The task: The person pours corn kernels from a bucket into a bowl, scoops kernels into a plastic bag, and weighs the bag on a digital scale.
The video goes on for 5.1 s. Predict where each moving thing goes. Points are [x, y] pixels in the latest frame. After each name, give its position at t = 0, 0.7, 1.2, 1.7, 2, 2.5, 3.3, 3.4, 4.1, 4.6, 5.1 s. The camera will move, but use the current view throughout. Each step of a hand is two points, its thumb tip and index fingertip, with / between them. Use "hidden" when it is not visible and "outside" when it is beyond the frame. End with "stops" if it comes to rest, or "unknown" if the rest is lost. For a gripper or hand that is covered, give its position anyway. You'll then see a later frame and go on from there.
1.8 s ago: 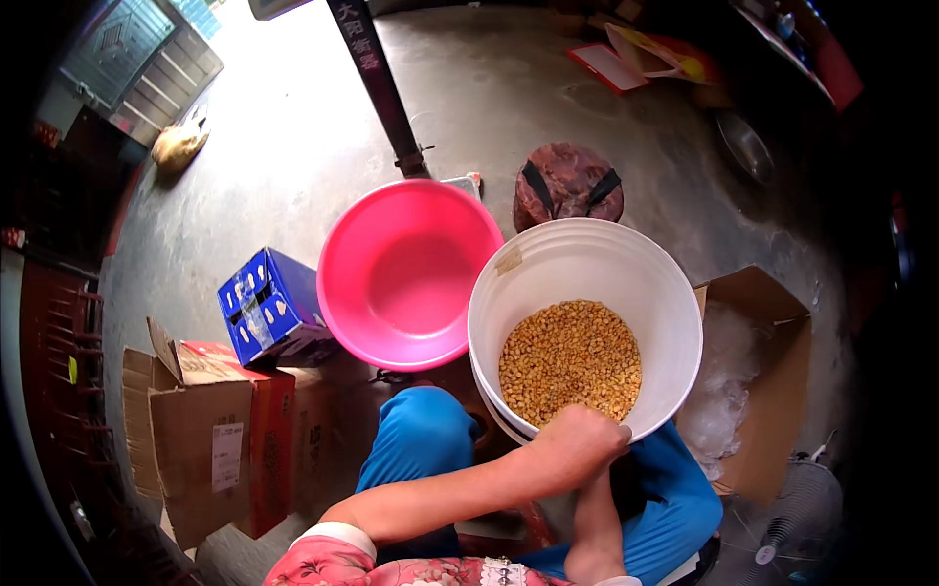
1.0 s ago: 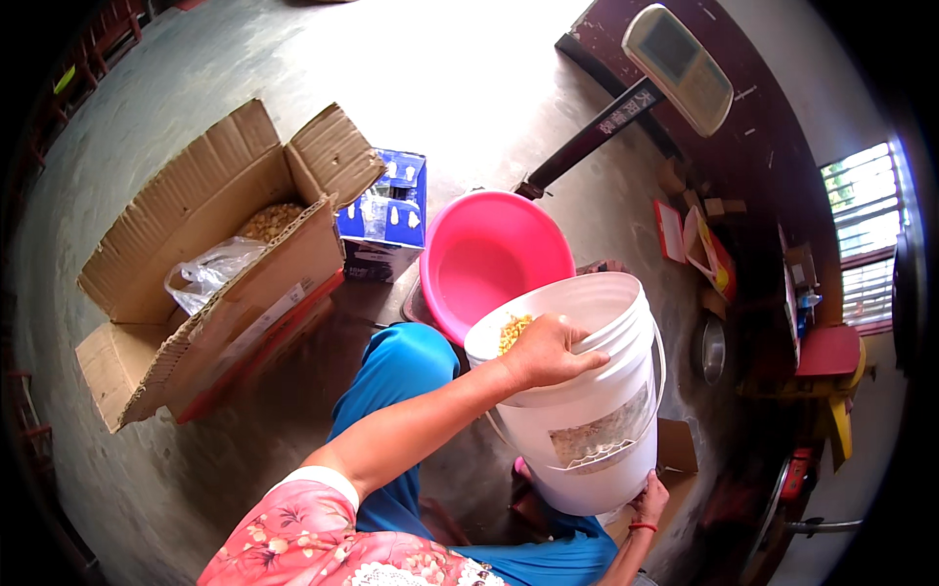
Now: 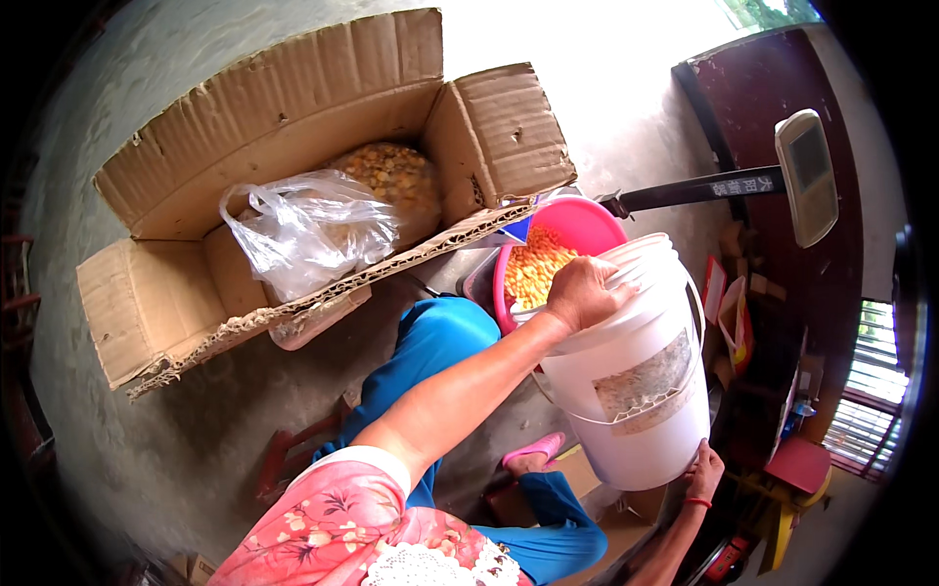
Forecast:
white plastic bucket: [622, 369] [642, 380] [663, 372] [671, 372] [671, 371] [689, 350] [700, 335] [698, 334] [720, 339] [690, 381] [645, 409]
left hand: [630, 287]/[621, 281] [643, 299]/[634, 296] [644, 300]/[634, 300] [649, 306]/[634, 310] [655, 313]/[642, 315] [648, 316]/[640, 320] [637, 312]/[624, 327] [636, 311]/[624, 327] [622, 296]/[632, 322] [675, 362]/[660, 358] [636, 476]/[629, 460]
right hand: [708, 439]/[696, 453] [733, 447]/[722, 463] [754, 436]/[743, 451] [762, 437]/[751, 452] [759, 438]/[749, 451] [784, 420]/[774, 426] [806, 398]/[798, 399] [807, 396]/[798, 396] [840, 405]/[836, 391] [748, 483]/[746, 476] [561, 451]/[575, 442]

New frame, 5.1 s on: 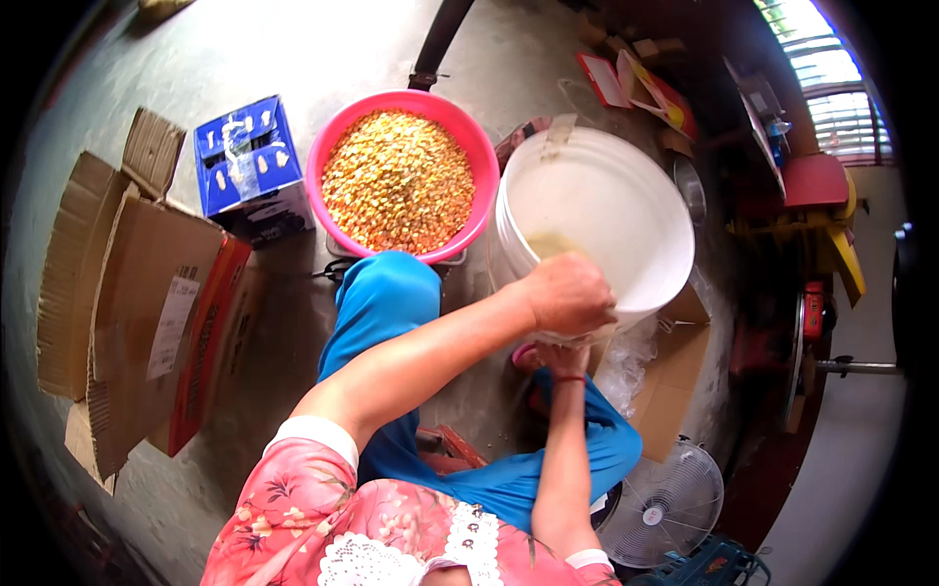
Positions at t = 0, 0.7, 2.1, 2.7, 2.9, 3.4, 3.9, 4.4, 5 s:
white plastic bucket: [587, 234] [567, 255] [574, 261] stops
pink plastic basin: [401, 177] [401, 177] [402, 184] [395, 186] [401, 188] [409, 187] [432, 175] [447, 175] [448, 165]
left hand: [610, 320]/[589, 305] [556, 341]/[556, 335] [327, 131]/[315, 128] [311, 117]/[314, 131] [327, 105]/[327, 124] [305, 89]/[309, 108] [320, 77]/[323, 79] [357, 60]/[370, 71] [360, 60]/[380, 73]
right hand: [550, 333]/[560, 315] [536, 328]/[524, 323] [446, 253]/[453, 246] [446, 250]/[459, 243] [450, 261]/[462, 250] [473, 271]/[491, 245] [526, 250]/[537, 226] [535, 251]/[552, 234] [539, 244]/[550, 231]

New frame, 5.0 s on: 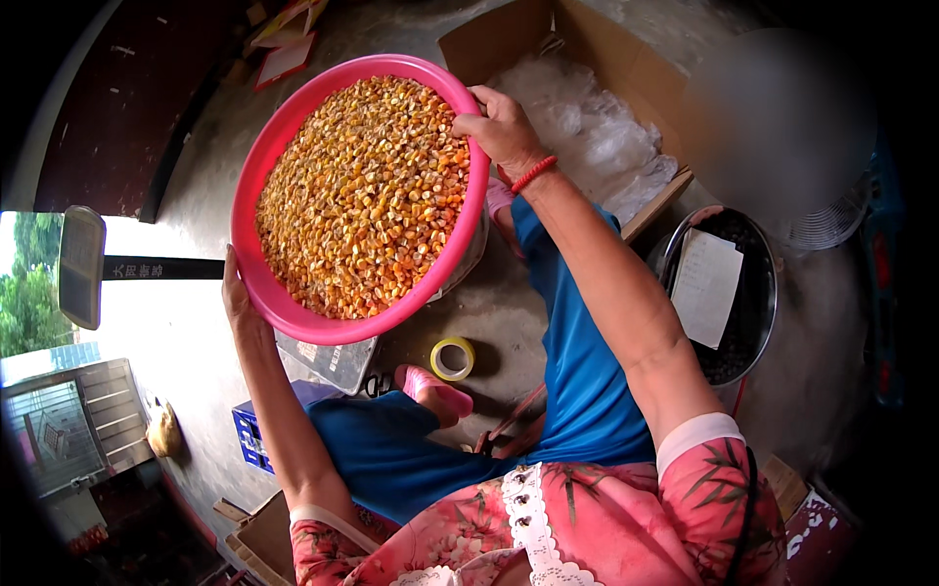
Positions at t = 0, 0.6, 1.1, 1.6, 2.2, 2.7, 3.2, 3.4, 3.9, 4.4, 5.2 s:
pink plastic basin: [361, 198] [359, 192] [349, 187] [352, 181] [341, 192] [362, 173] [359, 192] stops
clear plastic bag: hidden hidden hidden hidden hidden hidden hidden hidden [614, 178] [613, 161] [452, 357]
left hand: [233, 248]/[255, 235] [228, 279]/[241, 267] [413, 375]/[411, 362] [427, 372]/[431, 369] [451, 375]/[451, 377] [462, 366]/[463, 362] [455, 382]/[456, 377] [454, 392]/[453, 389] [442, 415]/[443, 413] [446, 399]/[447, 395] [467, 366]/[453, 335]
right hand: [454, 121]/[447, 108] [456, 112]/[454, 109] [457, 106]/[445, 98] [457, 111]/[447, 111] [468, 110]/[457, 115] [488, 92]/[476, 97] [543, 102]/[530, 103] [614, 139]/[608, 136] [609, 227]/[605, 222] [607, 177]/[612, 179] [458, 333]/[449, 336]

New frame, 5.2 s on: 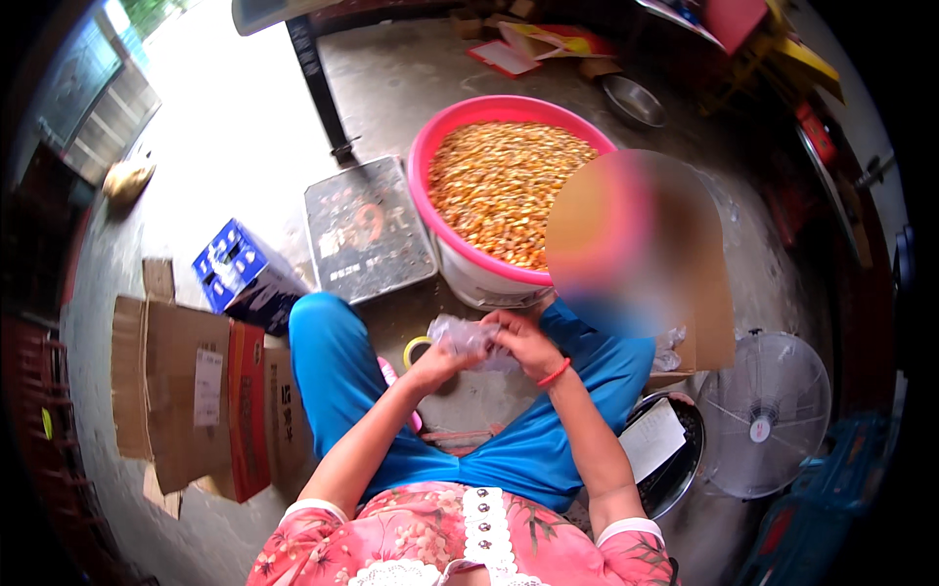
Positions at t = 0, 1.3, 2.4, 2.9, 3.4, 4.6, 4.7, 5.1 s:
clear plastic bag: [472, 343] [450, 330] [439, 315] [446, 329] [407, 257] [504, 136] stops
left hand: [477, 358]/[480, 331] [468, 348]/[470, 333] [378, 300]/[380, 290] [411, 338]/[410, 335] [295, 270]/[303, 225] [470, 175]/[455, 129] [468, 173]/[453, 125] [475, 179]/[458, 126]
right hand: [496, 331]/[487, 328] [477, 334]/[470, 319] [505, 308]/[504, 306] [475, 336]/[472, 343] [515, 230]/[492, 174] [563, 173]/[569, 154] [548, 187]/[557, 170] [546, 186]/[551, 176]

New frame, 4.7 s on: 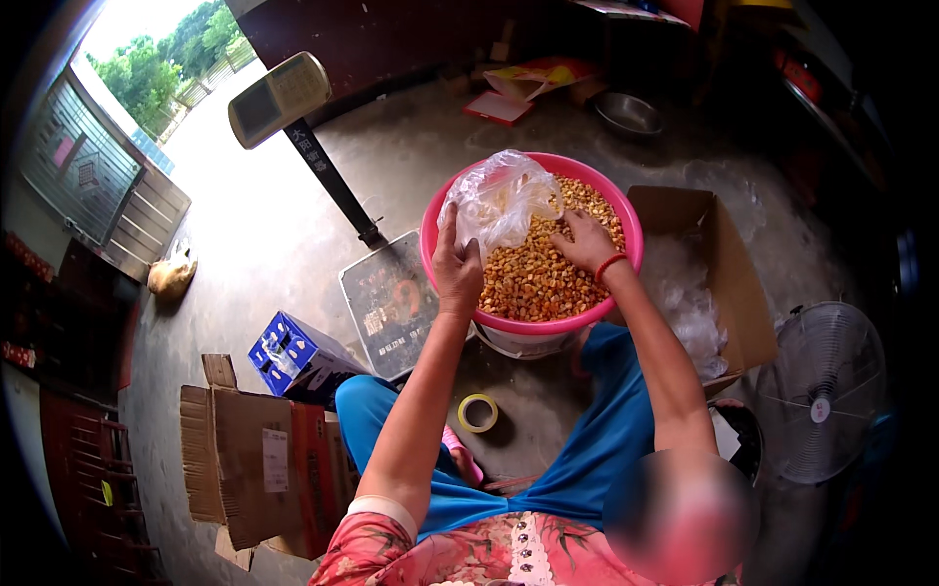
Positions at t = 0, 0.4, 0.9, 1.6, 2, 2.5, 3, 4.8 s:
right hand: [556, 234]/[562, 214] [553, 234]/[557, 222] [509, 183]/[502, 191] [514, 193]/[503, 191] [561, 214]/[564, 198] [554, 207]/[559, 206] [530, 128]/[521, 138] [558, 205]/[561, 212]

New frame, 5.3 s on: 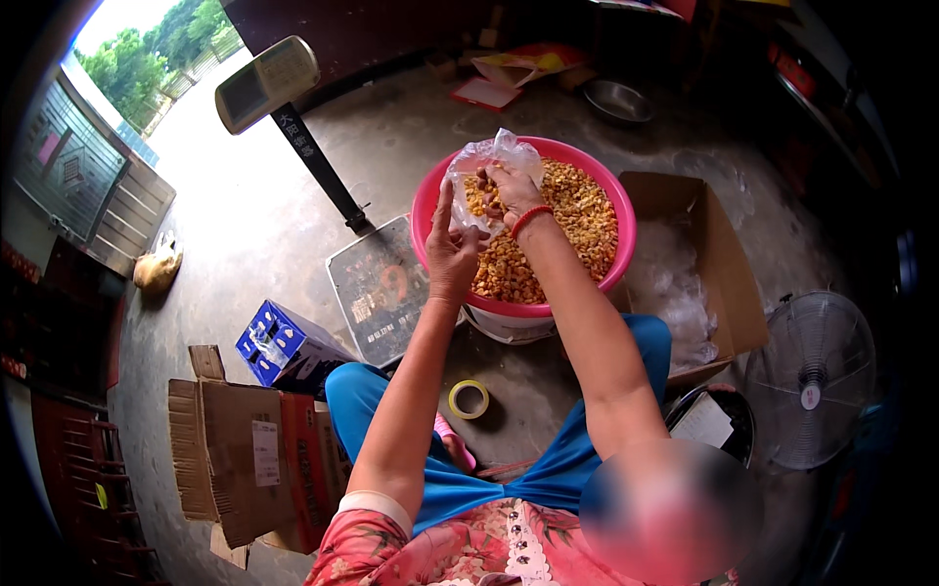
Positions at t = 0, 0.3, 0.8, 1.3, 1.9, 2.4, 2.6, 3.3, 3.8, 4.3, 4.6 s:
clear plastic bag: [491, 179] [492, 182] [491, 186] [496, 183] [493, 186] [490, 186] [499, 187] [499, 191] [498, 192] [491, 196] [486, 197]
left hand: [474, 233]/[447, 182] [474, 233]/[443, 182] [473, 233]/[448, 182] [473, 234]/[449, 183] [463, 215]/[443, 194] [432, 195]/[441, 197] [440, 208]/[457, 212] [426, 210]/[457, 212] [427, 209]/[451, 205] [423, 210]/[448, 196] [421, 212]/[448, 197]
right hand: [487, 166]/[479, 169] [475, 180]/[469, 179] [501, 172]/[500, 171] [493, 163]/[493, 158] [517, 162]/[507, 150] [516, 219]/[508, 223] [509, 267]/[497, 253] [523, 214]/[520, 204] [548, 194]/[540, 203] [505, 150]/[496, 159] [499, 152]/[489, 153]

